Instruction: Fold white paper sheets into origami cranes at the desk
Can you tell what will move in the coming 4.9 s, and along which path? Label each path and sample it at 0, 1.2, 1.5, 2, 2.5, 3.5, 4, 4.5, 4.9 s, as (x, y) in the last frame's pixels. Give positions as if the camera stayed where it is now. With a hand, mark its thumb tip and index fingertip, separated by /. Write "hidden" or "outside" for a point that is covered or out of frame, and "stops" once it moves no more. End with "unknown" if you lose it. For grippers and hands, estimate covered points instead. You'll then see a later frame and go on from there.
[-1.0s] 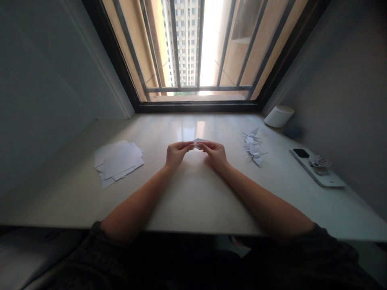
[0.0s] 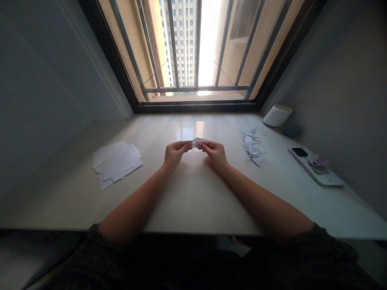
right hand: (199, 144)/(197, 144) (199, 143)/(200, 141) (199, 143)/(199, 139) (199, 143)/(199, 139) (200, 142)/(199, 139) (199, 144)/(200, 141) (200, 143)/(200, 140) (201, 142)/(205, 143) (202, 142)/(208, 144)

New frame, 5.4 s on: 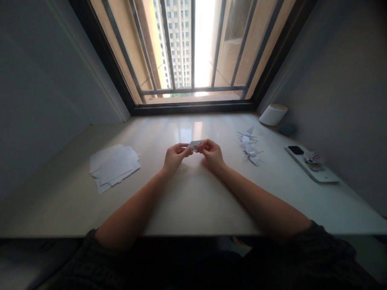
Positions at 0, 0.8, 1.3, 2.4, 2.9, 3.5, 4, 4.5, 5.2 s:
partly folded white paper crane: (195, 145) (196, 144) (196, 143) (191, 146) (188, 139) (191, 141) (195, 144) stops
left hand: (194, 148)/(192, 146) (193, 148)/(191, 145) (193, 148)/(191, 145) (195, 147)/(193, 149) (190, 139)/(187, 140) (198, 146)/(179, 129) (197, 146)/(196, 139) stops
right hand: (196, 146)/(202, 148) (196, 149)/(205, 145) (196, 148)/(207, 146) (195, 146)/(198, 146) (194, 152)/(198, 143) stops

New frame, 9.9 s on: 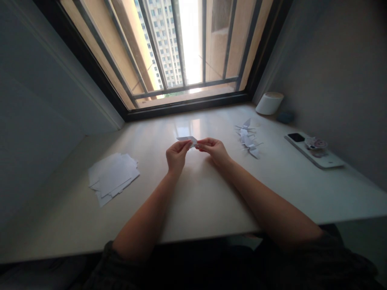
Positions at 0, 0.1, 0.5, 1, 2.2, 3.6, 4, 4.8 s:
left hand: (192, 143)/(190, 141) (192, 143)/(190, 141) (191, 143)/(190, 141) (195, 145)/(179, 130) (192, 143)/(183, 137) (189, 142)/(179, 137) (190, 143)/(177, 134) (193, 146)/(193, 142)

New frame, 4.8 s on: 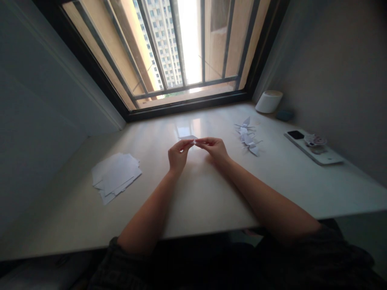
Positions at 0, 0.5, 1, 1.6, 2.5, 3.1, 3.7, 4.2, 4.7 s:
left hand: (194, 144)/(193, 141) (192, 143)/(191, 140) (191, 142)/(191, 139) (191, 142)/(190, 139) (191, 142)/(190, 138) (191, 141)/(187, 135) (192, 142)/(181, 132) (195, 143)/(185, 133) (191, 141)/(189, 135)

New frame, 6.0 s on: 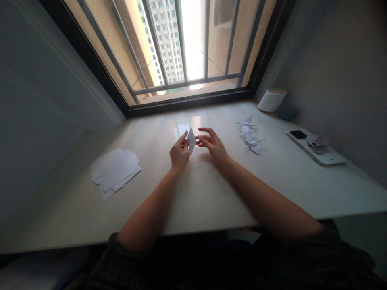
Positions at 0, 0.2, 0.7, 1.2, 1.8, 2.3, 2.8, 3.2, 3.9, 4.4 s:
partly folded white paper crane: (191, 141) (194, 141) (201, 142) (203, 140) (203, 140) (198, 137) stops
left hand: (190, 142)/(187, 132) (193, 143)/(191, 132) (199, 145)/(199, 151) (202, 143)/(202, 150) (205, 148)/(200, 135) (196, 142)/(194, 135) (196, 141)/(195, 137) (198, 141)/(196, 139) (195, 140)/(194, 139) (194, 140)/(193, 138)
right hand: (199, 139)/(199, 131) (196, 144)/(196, 137) (199, 140)/(206, 134) (202, 137)/(211, 138) (205, 134)/(206, 132) (199, 138)/(199, 130) (199, 140)/(199, 138) (201, 137)/(202, 138) stops

